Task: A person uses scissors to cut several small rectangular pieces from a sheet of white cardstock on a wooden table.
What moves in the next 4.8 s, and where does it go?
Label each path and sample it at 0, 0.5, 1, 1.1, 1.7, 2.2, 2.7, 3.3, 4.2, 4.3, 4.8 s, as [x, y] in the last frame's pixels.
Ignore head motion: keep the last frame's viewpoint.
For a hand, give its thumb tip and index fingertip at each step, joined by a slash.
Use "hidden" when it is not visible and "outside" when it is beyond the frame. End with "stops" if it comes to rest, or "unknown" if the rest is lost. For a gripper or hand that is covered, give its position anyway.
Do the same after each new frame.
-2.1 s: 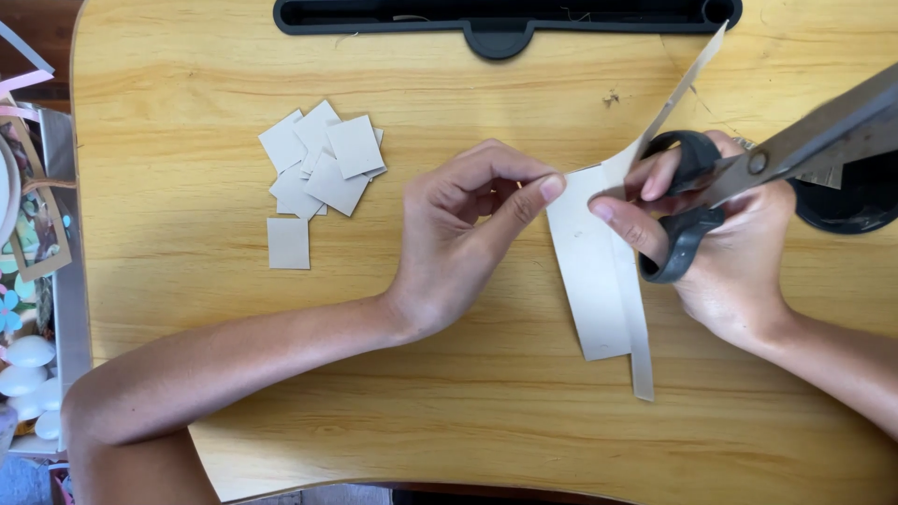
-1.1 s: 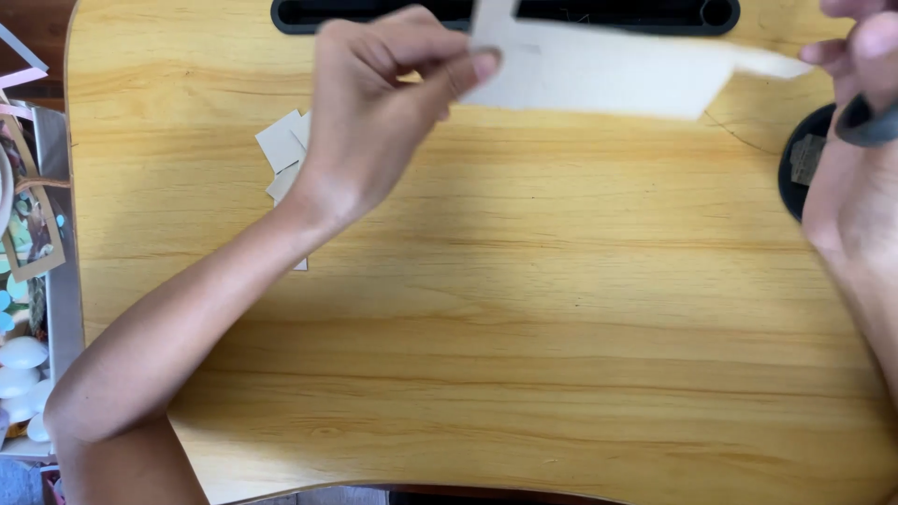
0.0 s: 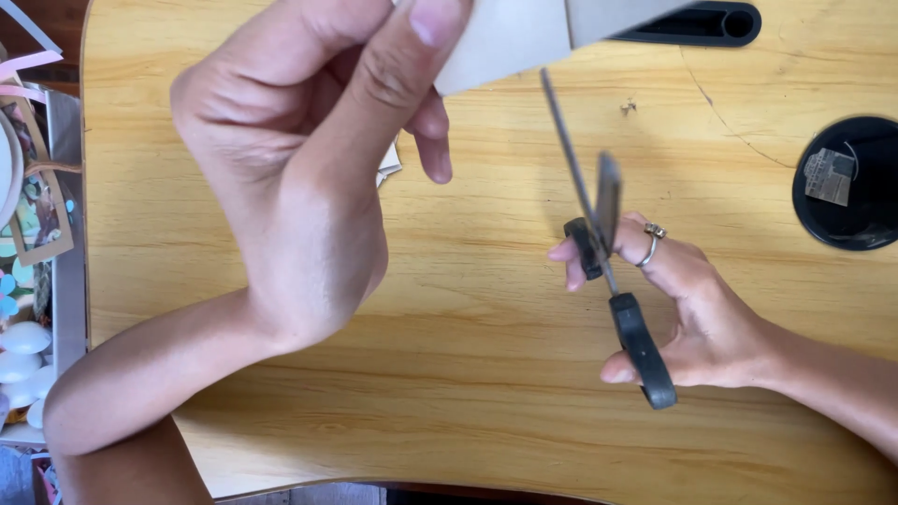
black-handled scissors: [603, 252] [625, 234] [622, 236] [622, 236] [621, 231] [621, 228] [623, 225] [621, 223] [631, 235] stops
L-shaped white cardstock sheet: [603, 17] [741, 128] [752, 141] [750, 141] [748, 136] [746, 130] [738, 127] [730, 127] [746, 164] [746, 172] [739, 130]
small white cardstock square: [508, 42] [605, 166] [607, 176] [606, 176] [605, 174] [604, 173] [600, 172] [595, 171] [608, 203] stops
left hand: [475, 52]/[476, 76] [565, 160]/[563, 170] [566, 174]/[572, 175] [564, 174]/[569, 178] [561, 172]/[569, 175] [565, 173]/[559, 190] [567, 174]/[554, 196] [561, 170]/[552, 193] [574, 196]/[581, 199] [577, 198]/[582, 214] [574, 198]/[574, 219]
right hand: [608, 375]/[563, 251] [611, 364]/[562, 240] [606, 362]/[562, 242] [605, 363]/[561, 242] [592, 350]/[570, 255] [586, 331]/[570, 263] [580, 319]/[583, 277] [578, 312]/[583, 282] [586, 324]/[577, 271] [586, 323]/[581, 272] [585, 314]/[590, 282]

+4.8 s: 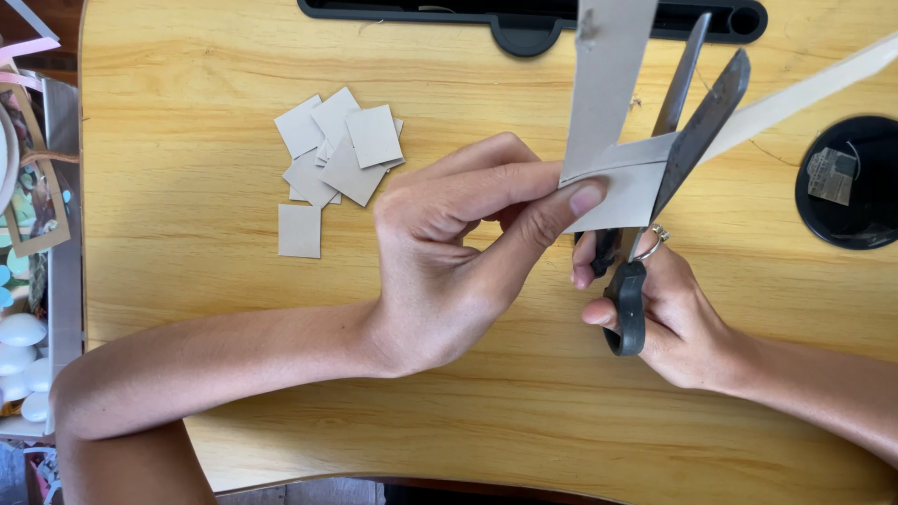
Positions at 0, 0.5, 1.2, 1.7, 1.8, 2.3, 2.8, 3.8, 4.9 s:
black-handled scissors: [638, 231] [712, 192] [715, 190] [878, 158] [869, 158] [855, 162] [861, 150] [877, 146] [622, 224]
L-shaped white cardstock sheet: [758, 119] [607, 39] [605, 299] [652, 269] [651, 269] [646, 272] [652, 273] [651, 275] [547, 139]
small white cardstock square: [617, 196] [515, 53] hidden hidden hidden hidden hidden hidden [523, 28]
left hand: [585, 189]/[586, 210] [512, 35]/[488, 78] [566, 228]/[541, 252] [605, 215]/[608, 228] [601, 214]/[607, 228] [594, 212]/[592, 241] [604, 209]/[600, 232] [609, 232]/[603, 234] [523, 17]/[408, 83]
right hand: [591, 309]/[595, 277] [632, 292]/[636, 244] [588, 246]/[624, 242] [651, 203]/[703, 217] [648, 204]/[698, 217] [640, 206]/[689, 218] [645, 203]/[688, 211] [650, 206]/[695, 210] [671, 326]/[569, 279]

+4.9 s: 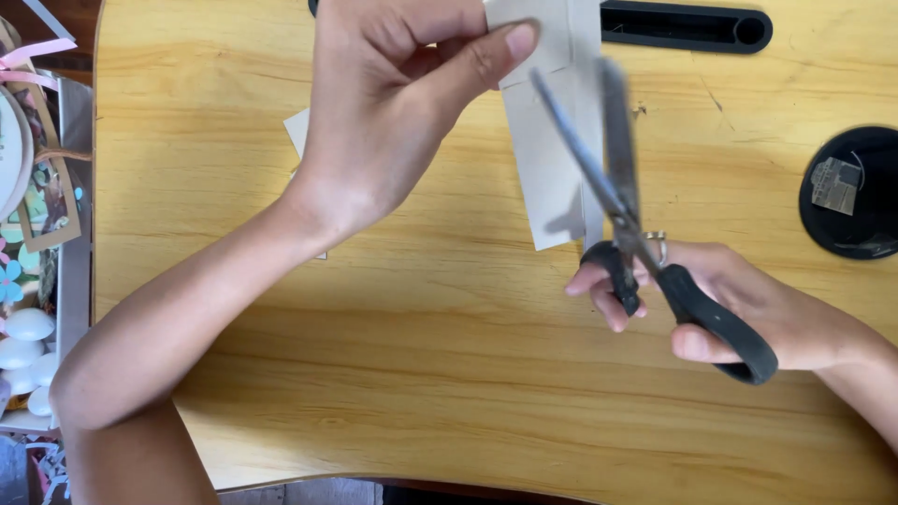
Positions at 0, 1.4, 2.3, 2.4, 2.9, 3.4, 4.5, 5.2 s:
black-handled scissors: [627, 231] [652, 244] [649, 244] [648, 244] [650, 247] [649, 243] [654, 250] [657, 236]
L-shaped white cardstock sheet: [554, 147] [768, 160] [772, 170] [772, 169] [771, 190] [753, 188] [751, 228] [720, 211]
small white cardstock square: [533, 39] [631, 165] [629, 173] [630, 174] [635, 182] [629, 180] [635, 206] [638, 207]
left hand: [534, 29]/[419, 91] [605, 174]/[610, 224] [610, 181]/[610, 252] [610, 181]/[605, 256] [614, 188]/[622, 239] [608, 186]/[613, 246] [618, 212]/[602, 287] [624, 222]/[603, 281]
right hand: [675, 333]/[573, 285] [641, 361]/[578, 252] [635, 359]/[578, 247] [634, 360]/[578, 246] [635, 357]/[588, 273] [622, 345]/[592, 277] [621, 344]/[600, 285] [601, 317]/[601, 283]

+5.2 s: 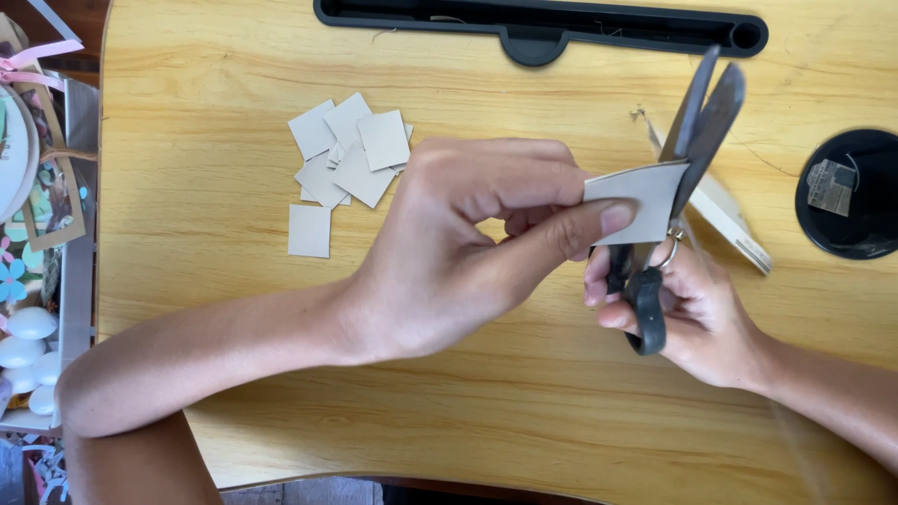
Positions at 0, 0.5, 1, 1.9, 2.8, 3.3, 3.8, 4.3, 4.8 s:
black-handled scissors: [657, 236] [775, 165] [763, 170] [820, 155] [801, 123] [770, 125] [712, 176] [823, 135] [876, 144]
L-shaped white cardstock sheet: [718, 210] [801, 166] [808, 180] [825, 127] [834, 127] [842, 73] [720, 131] [707, 133] [707, 133]
small white cardstock square: [640, 203] [629, 236] [626, 262] [620, 247] [599, 217] [594, 199] [575, 292] [602, 280] [594, 224]
small white cardstock square: hidden hidden hidden [646, 223] [633, 223] [624, 233] [614, 286] [628, 245] [645, 189]
left hand: [626, 217]/[606, 276] [618, 240]/[576, 281] [623, 269]/[540, 280] [606, 244]/[616, 248] [615, 229]/[615, 235] [612, 223]/[599, 241] [611, 272]/[599, 287] [616, 278]/[611, 276] [621, 205]/[619, 213]
right hand: [602, 316]/[601, 282] [663, 272]/[667, 289] [650, 266]/[677, 306] [657, 233]/[672, 253] [656, 223]/[669, 222] [642, 230]/[653, 221] [620, 267]/[630, 228] [651, 228]/[667, 201] [671, 231]/[684, 221]

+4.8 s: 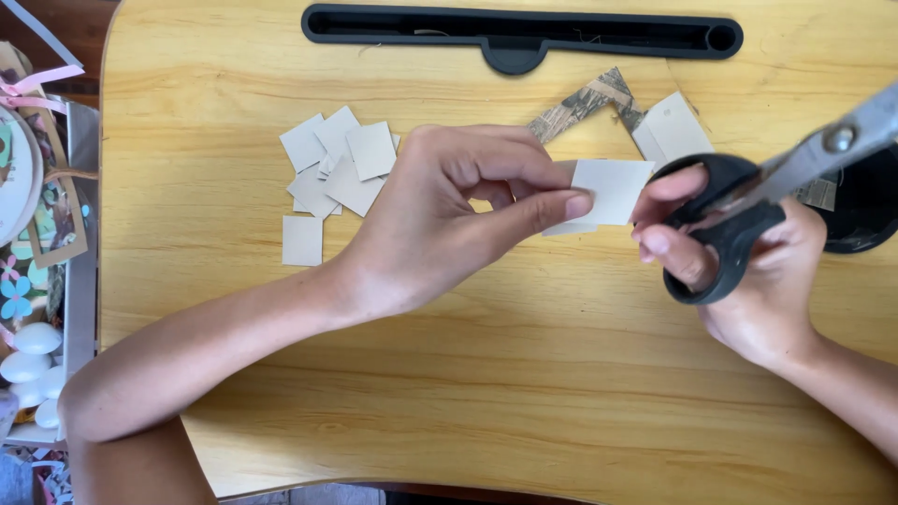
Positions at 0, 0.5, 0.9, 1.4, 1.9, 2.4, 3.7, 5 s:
black-handled scissors: [838, 139] [822, 134] [633, 234] [621, 253] [625, 249] [626, 245] [623, 238] [622, 234]
small white cardstock square: [564, 226] [581, 240] [560, 193] [560, 225] [568, 228] [563, 149] stops
small white cardstock square: [610, 191] [609, 200] [589, 129] [595, 168] [597, 173] stops
left hand: [588, 207]/[588, 214] [595, 216]/[581, 232] [574, 160]/[547, 188] [581, 195]/[570, 234] [584, 196]/[568, 246] [579, 194]/[572, 231] [582, 194]/[559, 223] [579, 195]/[542, 234]
right hand: [647, 230]/[661, 220] [667, 246]/[642, 198] [602, 339]/[566, 266] [585, 350]/[562, 271] [586, 346]/[567, 268] [583, 339]/[571, 277] [574, 322]/[581, 289] [568, 309]/[579, 284]

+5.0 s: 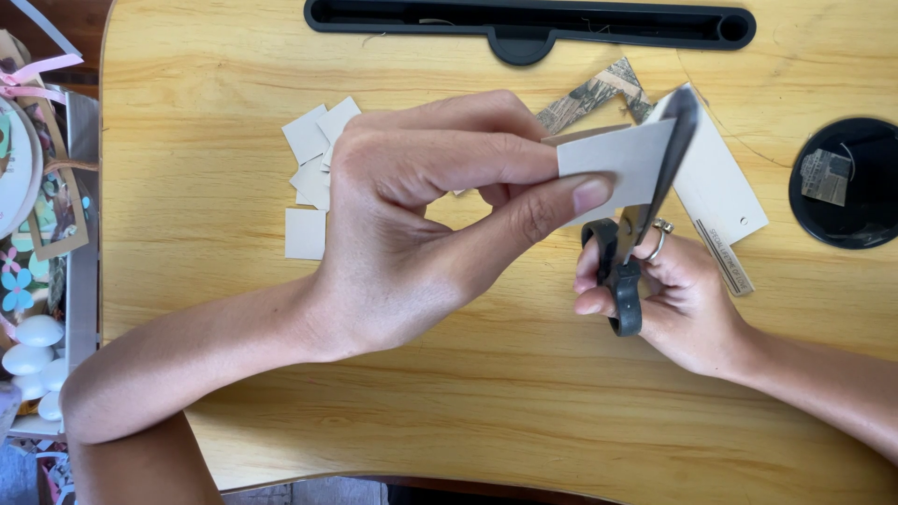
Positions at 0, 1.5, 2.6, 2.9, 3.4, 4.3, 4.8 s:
black-handled scissors: [631, 227] [637, 238] [882, 193] [858, 182] [866, 154] [628, 223] [626, 226]
small white cardstock square: [582, 135] hidden hidden [601, 260] [590, 251] [579, 186] [579, 198]
small white cardstock square: [616, 166] [628, 189] [624, 197] [612, 220] [611, 224] [597, 137] [597, 147]
left hand: [597, 183]/[557, 223] [607, 193]/[588, 265] [610, 210]/[598, 239] [615, 246]/[604, 258] [610, 229]/[603, 246] [575, 142]/[581, 176] [577, 160]/[586, 186]
right hand: [576, 303]/[588, 277] [594, 308]/[584, 271] [649, 260]/[681, 218] [638, 240]/[674, 224] [650, 224]/[684, 209] [604, 330]/[564, 245] [602, 330]/[564, 247]

